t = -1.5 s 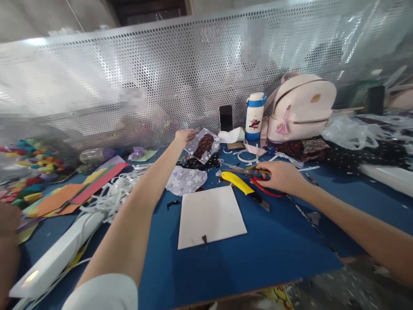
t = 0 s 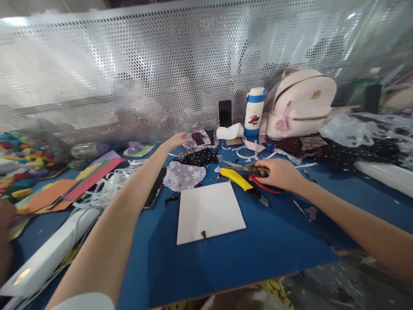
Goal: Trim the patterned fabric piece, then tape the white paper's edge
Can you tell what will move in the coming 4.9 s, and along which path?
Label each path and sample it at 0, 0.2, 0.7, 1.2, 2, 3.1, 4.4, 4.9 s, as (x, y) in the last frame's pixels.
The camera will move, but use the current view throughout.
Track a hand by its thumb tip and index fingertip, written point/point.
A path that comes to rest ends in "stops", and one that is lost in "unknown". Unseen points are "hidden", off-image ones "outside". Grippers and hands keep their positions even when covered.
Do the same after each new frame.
white paper sheet: (210, 212) (210, 212) (210, 212) (210, 212) (210, 212) (214, 211) (187, 171) (210, 227)

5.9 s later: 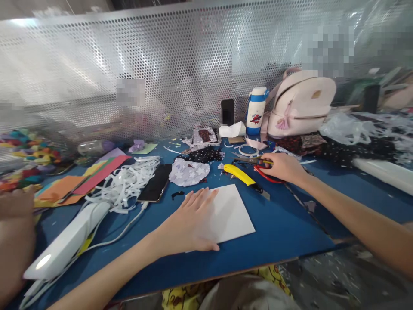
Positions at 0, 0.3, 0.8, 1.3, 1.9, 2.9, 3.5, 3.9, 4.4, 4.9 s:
white paper sheet: (219, 216) (220, 215) (215, 217) (215, 216) (205, 215) (224, 212) stops
thin white tape roll: (248, 150) (248, 150) (248, 150) (248, 150) (248, 150) (247, 149) (242, 140) (236, 142) (234, 142) (223, 156)
left hand: (219, 251)/(217, 192) (221, 255)/(216, 190) (184, 179)/(192, 170) (202, 198)/(204, 178) (178, 209)/(181, 191) (207, 222)/(219, 209) (207, 158)/(216, 159) (211, 147)/(215, 136) (206, 153)/(210, 141) (211, 155)/(215, 152)
right hand: (257, 168)/(261, 163) (257, 166)/(261, 160) (259, 163)/(259, 159) (246, 236)/(227, 196) (230, 204)/(219, 180) (243, 152)/(239, 152) (240, 139)/(241, 141) (238, 146)/(236, 146) (235, 151)/(236, 151) (231, 161)/(231, 160)

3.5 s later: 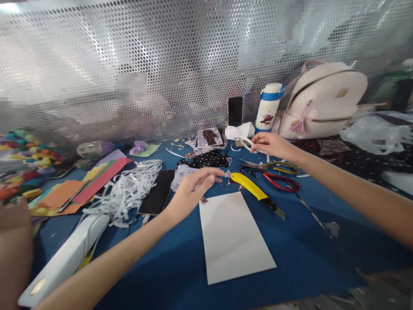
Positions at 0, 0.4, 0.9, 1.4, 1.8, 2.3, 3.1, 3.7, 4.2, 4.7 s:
thin white tape roll: (252, 145) (244, 147) (243, 148) (231, 165) (231, 171) (236, 164) (234, 165) (231, 169) (229, 174) (229, 177)
left hand: (216, 175)/(225, 174) (219, 156)/(223, 143) (212, 161)/(217, 148) (219, 167)/(224, 162) (214, 171)/(218, 172) (209, 162)/(214, 164) (197, 160)/(207, 148) (231, 180)/(231, 156) (224, 162)/(225, 159) (246, 191)/(234, 158)
right hand: (251, 146)/(252, 148) (248, 153)/(246, 152) (246, 162)/(247, 161) (243, 177)/(242, 173) (241, 179)/(239, 176) (245, 166)/(245, 166) (241, 174)/(239, 170) (239, 187)/(233, 182) (238, 193)/(230, 189) (236, 194)/(237, 192)

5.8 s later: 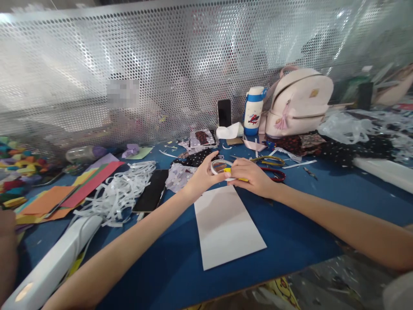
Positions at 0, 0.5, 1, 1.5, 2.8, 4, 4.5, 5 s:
white paper sheet: (226, 226) (226, 226) (226, 226) (226, 226) (227, 224) (240, 227) stops
thin white tape roll: (221, 168) (217, 168) (220, 170) (222, 168) (245, 171) (248, 165) (228, 173) (233, 182)
left hand: (233, 173)/(219, 152) (227, 176)/(216, 145) (224, 164)/(221, 151) (233, 176)/(224, 152) (195, 207)/(202, 186) (221, 251)/(221, 197) (224, 180)/(224, 189) (222, 191)/(223, 185)
right hand: (228, 184)/(230, 183) (229, 183)/(227, 180) (229, 180)/(229, 180) (227, 181)/(231, 182) (253, 183)/(254, 188) (253, 163)/(258, 174) (232, 185)/(236, 190) (227, 172)/(224, 179)

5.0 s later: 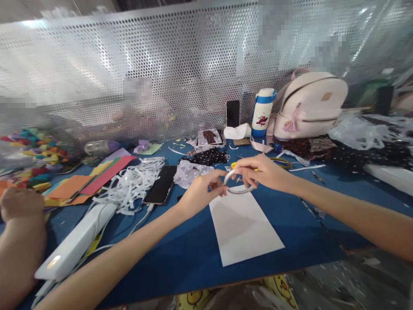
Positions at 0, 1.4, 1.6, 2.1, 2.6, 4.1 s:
left hand: (228, 188)/(230, 182) (208, 190)/(210, 191) (208, 190)/(210, 190) (205, 187)/(208, 191) (207, 190)/(209, 192) (207, 190)/(210, 191)
right hand: (235, 170)/(231, 176) (242, 174)/(232, 176) (248, 172)/(233, 181) (241, 179)/(236, 184) (243, 181)/(234, 187) (242, 181)/(234, 188)

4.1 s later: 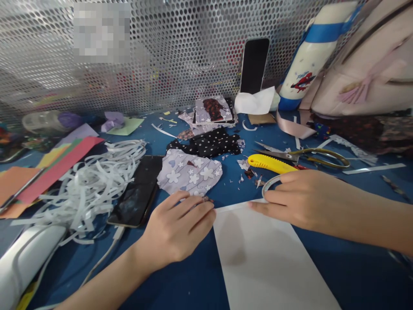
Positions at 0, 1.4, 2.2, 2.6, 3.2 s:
white paper sheet: (268, 265) (278, 269) (280, 271) (279, 272) (271, 279)
left hand: (211, 214)/(215, 213) (238, 259)/(254, 227) (239, 263)/(250, 224) (241, 268)/(251, 227) (246, 275)/(267, 232)

